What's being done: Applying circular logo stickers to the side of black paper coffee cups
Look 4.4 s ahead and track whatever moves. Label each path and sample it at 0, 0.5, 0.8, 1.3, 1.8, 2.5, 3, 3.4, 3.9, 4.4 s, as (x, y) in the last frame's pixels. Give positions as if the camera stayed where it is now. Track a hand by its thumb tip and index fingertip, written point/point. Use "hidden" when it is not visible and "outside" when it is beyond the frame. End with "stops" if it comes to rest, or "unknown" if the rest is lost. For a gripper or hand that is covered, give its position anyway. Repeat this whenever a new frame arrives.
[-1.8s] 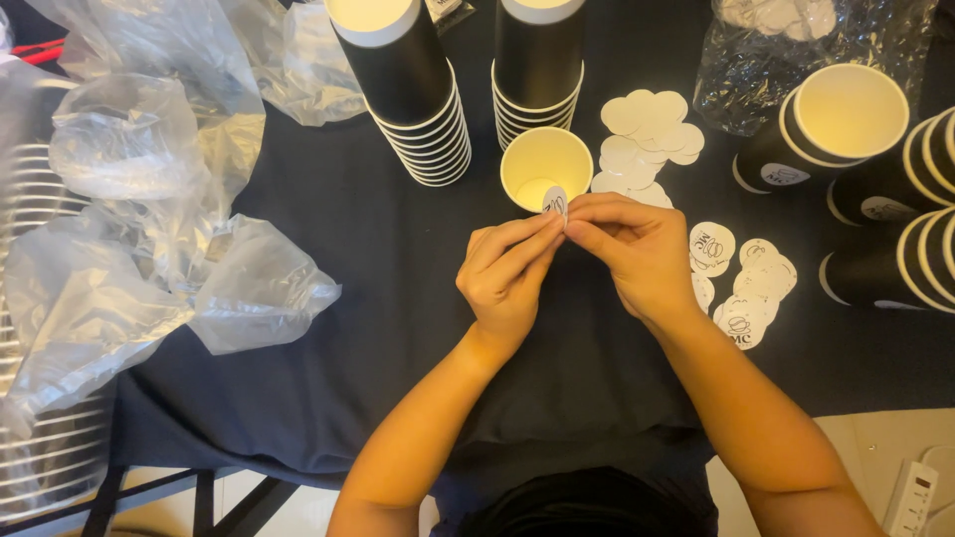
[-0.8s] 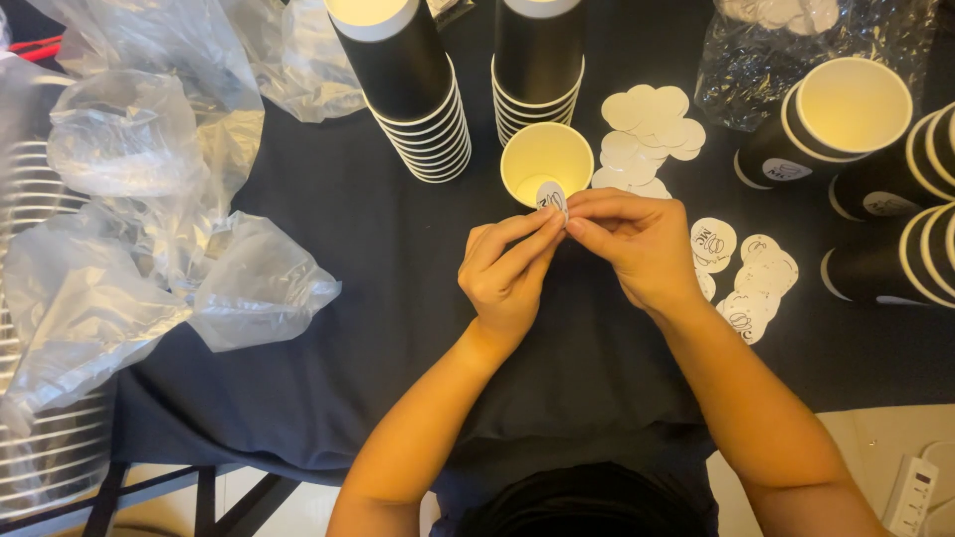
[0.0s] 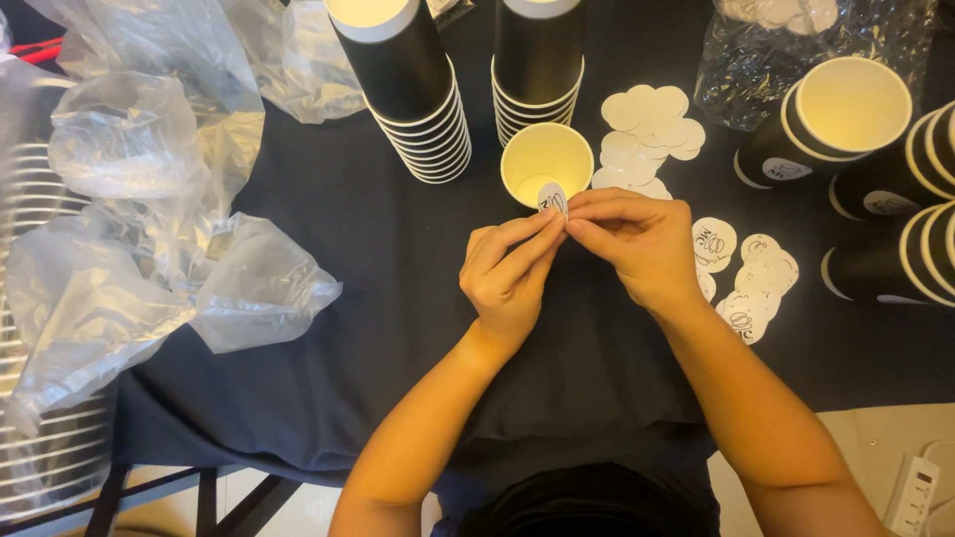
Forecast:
black paper cup: (546, 167) (546, 167) (546, 167) (546, 167) (546, 167) (546, 167) (537, 170) (523, 197) (530, 216) (505, 202)
round MC logo sticker: (552, 200) (551, 202) (563, 207) (535, 211) (514, 193) (557, 215) (657, 142) (617, 169) (597, 187) (579, 166)
round white sticker backing: hidden hidden hidden (604, 182) (679, 127) (674, 131) hidden hidden hidden hidden
left hand: (562, 228)/(561, 217) (563, 228)/(562, 217) (571, 232)/(566, 218) (520, 215)/(518, 212) (496, 204)/(494, 209) (562, 242)/(531, 251) (570, 204)/(506, 152) (531, 230)/(521, 164) (526, 253)/(529, 179) (499, 231)/(507, 163)
right hand: (565, 224)/(569, 212) (569, 227)/(574, 218) (570, 220)/(575, 222) (621, 184)/(628, 188) (680, 141)/(674, 129) (577, 224)/(592, 221) (648, 157)/(688, 148) (621, 175)/(639, 152) (593, 186)/(623, 148) (594, 181)/(586, 185)

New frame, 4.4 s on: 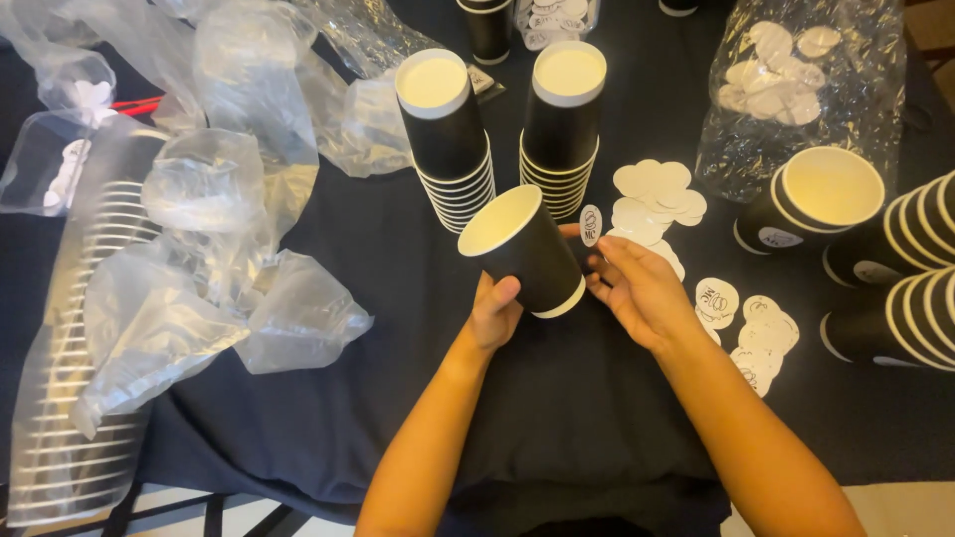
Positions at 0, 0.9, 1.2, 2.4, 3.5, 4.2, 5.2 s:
black paper cup: (525, 252) (536, 246) (546, 251) (556, 262) (731, 193) (835, 185) (835, 185)
round MC logo sticker: (591, 225) (591, 250) (556, 263) (569, 283) hidden hidden hidden
black paper cup: (564, 106) (564, 106) (564, 106) (564, 106) (564, 106) (564, 106) (700, 108)
left hand: (518, 278)/(527, 220) (519, 240)/(548, 227) (517, 239)/(558, 227) (526, 267)/(553, 238) (538, 269)/(558, 218) (571, 237)/(505, 191) (573, 180)/(504, 145)
right hand: (604, 239)/(597, 242) (615, 245)/(613, 253) (577, 260)/(578, 265) (583, 266)/(618, 210) (672, 238)/(781, 190) (642, 202)/(673, 173) (681, 121)/(851, 47)

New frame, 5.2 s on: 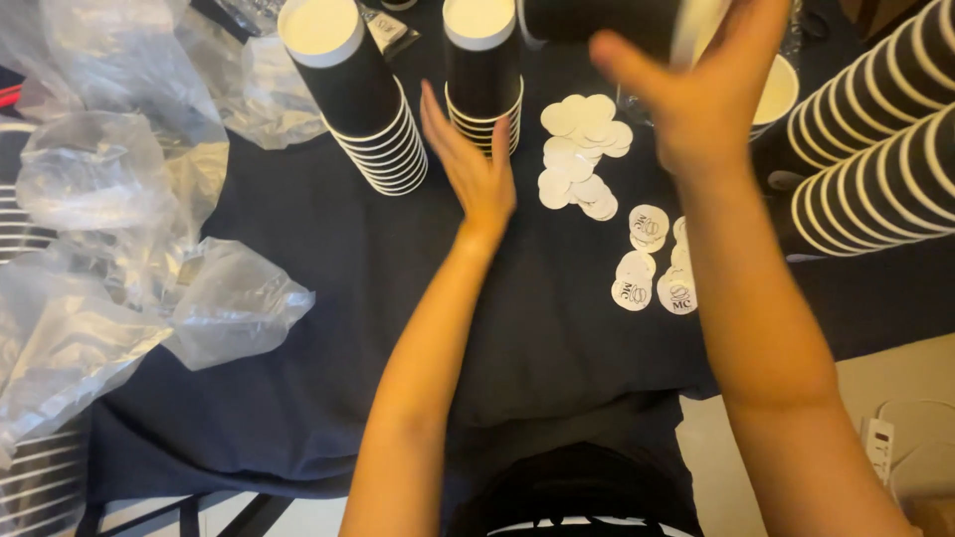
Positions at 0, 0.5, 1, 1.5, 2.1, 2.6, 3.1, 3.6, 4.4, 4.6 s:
black paper cup: (615, 21) (492, 165) (460, 182) (446, 178) stops
bunch of round logo stickers: (595, 198) (595, 198) (596, 200) (627, 188) (547, 186) (539, 193) (550, 191) (539, 202) (539, 205) (548, 194)
left hand: (502, 119)/(426, 90) (537, 187)/(419, 124) (491, 197)/(417, 151) (499, 190)/(405, 158) (532, 190)/(530, 163) (520, 203)/(518, 188) (528, 210)/(529, 191) (516, 204)/(524, 179) (528, 205)/(524, 198) (530, 204)/(528, 193)
right hand: (598, 38)/outside (585, 221)/(586, 183) (628, 208)/(614, 193) (635, 191)/(630, 168) (537, 205)/(530, 186) (560, 191)/(563, 171) (566, 184)/(567, 171) (556, 201)/(567, 194) (556, 203)/(558, 182) (562, 191)/(567, 172)

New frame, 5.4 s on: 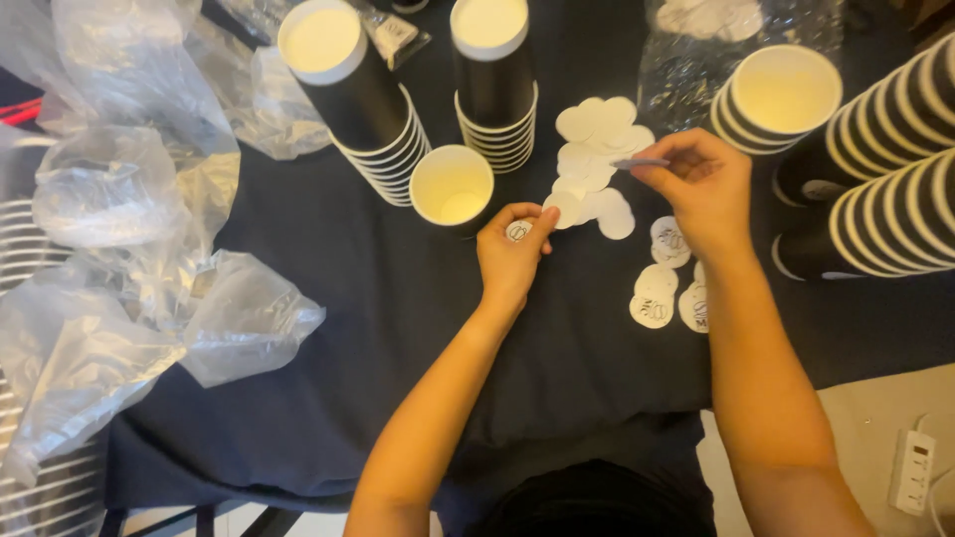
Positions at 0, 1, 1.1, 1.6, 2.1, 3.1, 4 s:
bunch of round logo stickers: (537, 221) (596, 188) (586, 196) (557, 218) (570, 207) (564, 211) (547, 222)
left hand: (555, 210)/(544, 212) (576, 186)/(578, 179) (560, 192)/(564, 186) (535, 207)/(545, 191) (550, 206)/(556, 190) (552, 219)/(552, 177) (556, 216)/(548, 195)
right hand: (635, 163)/(653, 151) (608, 183)/(615, 162) (599, 193)/(603, 171) (581, 204)/(585, 206) (593, 198)/(582, 208) (587, 189)/(592, 168) (610, 231)/(595, 213)

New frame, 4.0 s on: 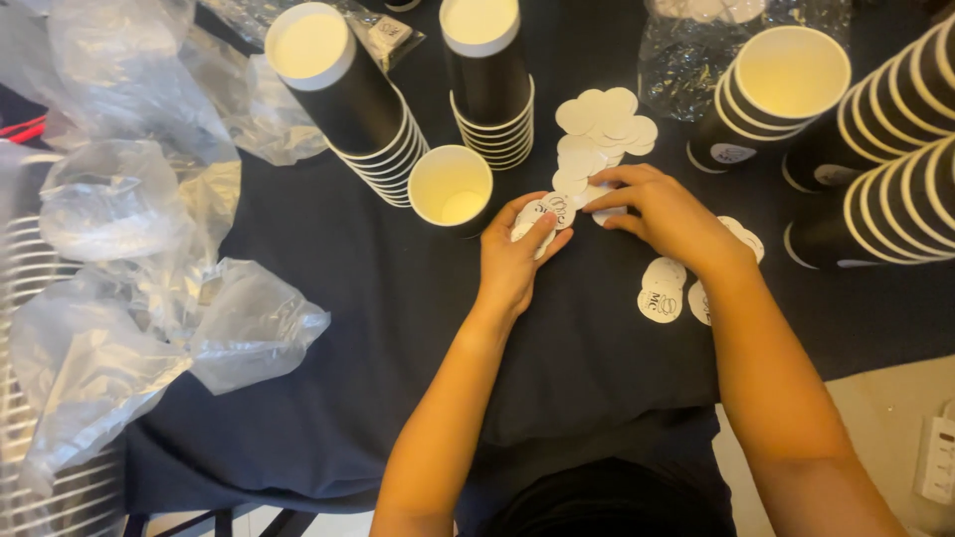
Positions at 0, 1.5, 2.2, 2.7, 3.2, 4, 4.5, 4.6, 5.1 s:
bunch of round logo stickers: (543, 219) (563, 224) (636, 224) (629, 236) stops
round MC logo sticker: hidden hidden hidden (636, 190) (552, 209) stops
left hand: (552, 213)/(544, 192) (549, 212)/(547, 202) (561, 223)/(565, 214) (557, 234)/(564, 217) (547, 232)/(542, 217) (557, 225)/(556, 216) stops
right hand: (608, 226)/(593, 208) (572, 221)/(571, 204) (642, 211)/(654, 186) (647, 185)/(650, 178) (580, 215)/(586, 205) (573, 213)/(569, 204) (576, 216)/(572, 208) (576, 216)/(572, 207) (568, 220)/(569, 209)

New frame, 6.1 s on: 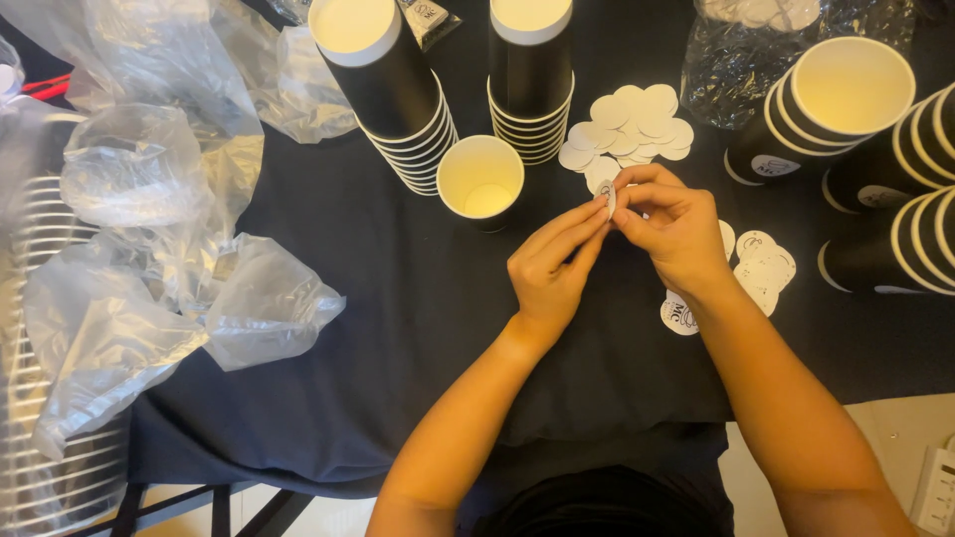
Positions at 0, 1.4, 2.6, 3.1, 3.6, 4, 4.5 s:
black paper cup: (480, 183) (480, 183) (481, 186) (506, 173) (558, 198) (555, 191) (552, 190)
round MC logo sticker: (609, 200) (563, 188) (613, 182) (604, 176) (599, 159) (595, 146) (606, 142)
left hand: (610, 219)/(610, 207) (548, 197)/(546, 200) (520, 177)/(428, 178) (559, 190)/(464, 155) (569, 205)/(542, 158) (559, 202)/(538, 154) (562, 199)/(533, 158)
right hand: (611, 208)/(616, 211) (639, 156)/(666, 116) (613, 202)/(630, 153) (602, 210)/(630, 147) (580, 246)/(652, 125) (610, 210)/(677, 124) (610, 204)/(687, 123)

